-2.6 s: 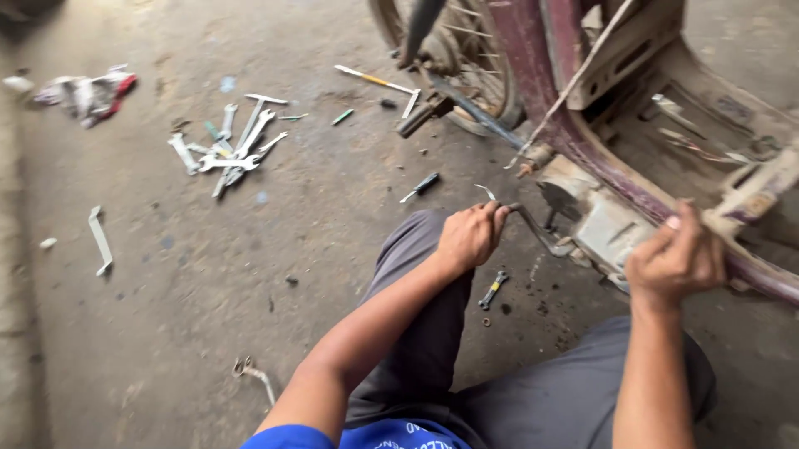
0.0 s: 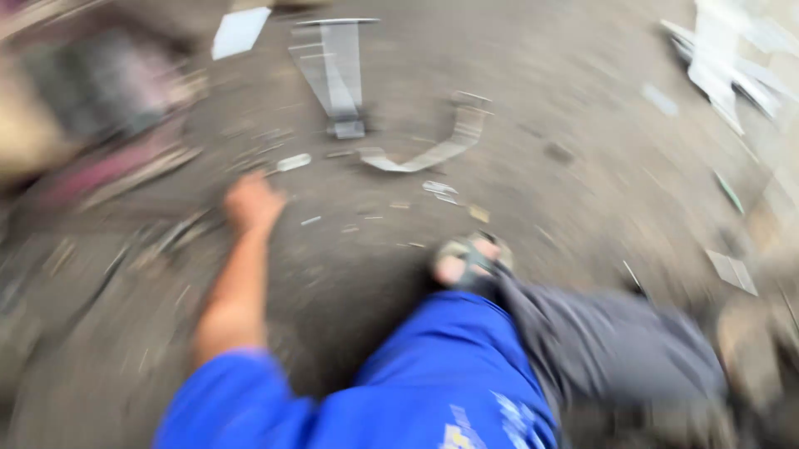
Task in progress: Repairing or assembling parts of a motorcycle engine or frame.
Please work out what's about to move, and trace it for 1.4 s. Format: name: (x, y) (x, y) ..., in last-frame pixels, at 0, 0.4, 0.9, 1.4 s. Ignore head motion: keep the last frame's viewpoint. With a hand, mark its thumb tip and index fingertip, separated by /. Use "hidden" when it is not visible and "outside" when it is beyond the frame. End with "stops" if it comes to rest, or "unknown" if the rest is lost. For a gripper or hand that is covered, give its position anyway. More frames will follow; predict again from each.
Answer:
small rusty metal nut: hidden (546, 213) outside outside
left hand: (274, 193)/(258, 180) (551, 226)/(552, 213) outside outside

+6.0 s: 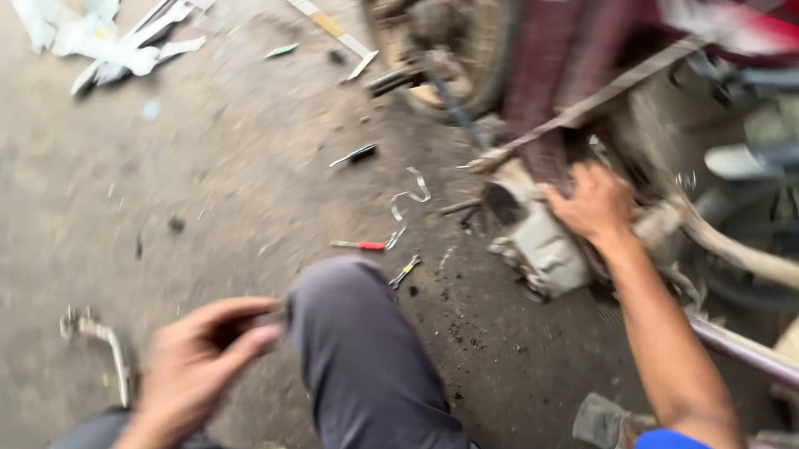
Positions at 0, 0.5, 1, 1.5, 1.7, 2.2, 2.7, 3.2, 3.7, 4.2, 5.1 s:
small rusty metal nut: (275, 317) (455, 179) (470, 180) (476, 176) (476, 174) (480, 172) (474, 174) (479, 173) (486, 171) (484, 169) (496, 163)
left hand: (274, 333)/(275, 309) (457, 178)/(454, 178) (468, 172)/(470, 181) (473, 169)/(474, 178) (473, 170)/(472, 177) (482, 172)/(475, 169) (471, 170)/(470, 178) (473, 171)/(472, 177) (489, 177)/(479, 166) (483, 170)/(477, 170) (491, 170)/(490, 162)
right hand: (544, 186)/(574, 182) (561, 181)/(569, 182) (570, 169)/(578, 172) stops

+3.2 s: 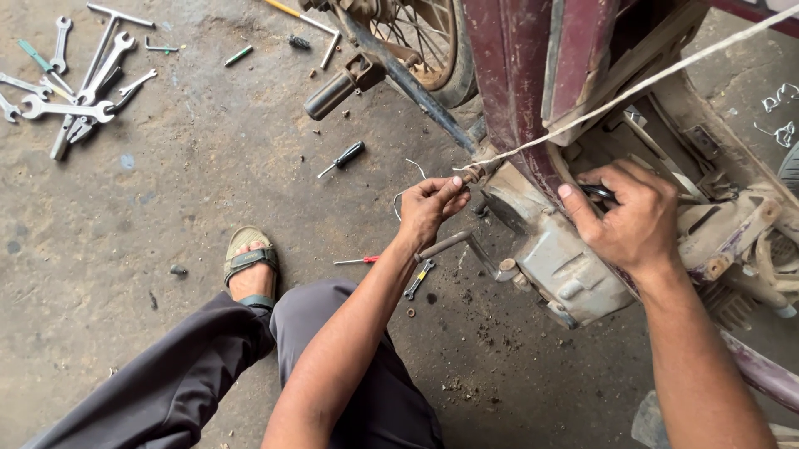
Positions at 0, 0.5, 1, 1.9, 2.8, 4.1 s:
left hand: (455, 180)/(458, 184) (473, 188)/(461, 174) (464, 182)/(459, 179) (470, 186)/(467, 176) (473, 186)/(461, 174) (430, 163)/(441, 168)

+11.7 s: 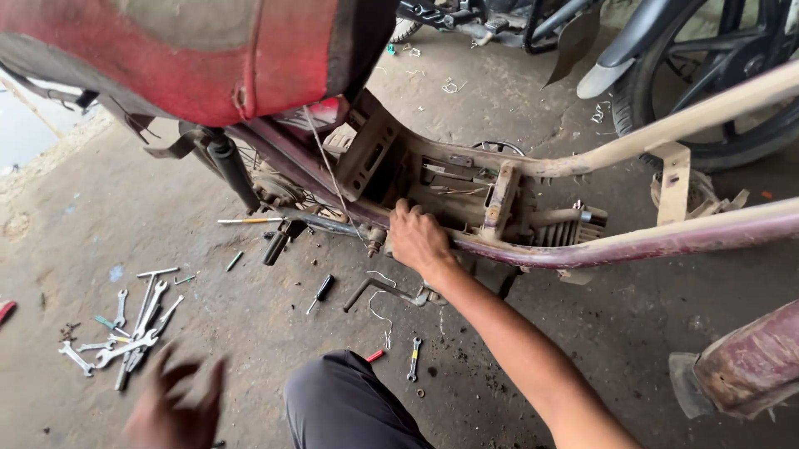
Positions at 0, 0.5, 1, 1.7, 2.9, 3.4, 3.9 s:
left hand: (234, 405)/(194, 380) (355, 190)/(316, 185) (360, 175)/(314, 181) (359, 173)/(310, 181) (367, 191)/(303, 145) (372, 183)/(331, 146) (368, 188)/(324, 156)
right hand: (402, 227)/(410, 215) (390, 224)/(410, 213) (388, 224)/(413, 220) (384, 150)/(382, 157) (379, 156)/(373, 165) (377, 156)/(374, 168) (376, 157)/(370, 163)

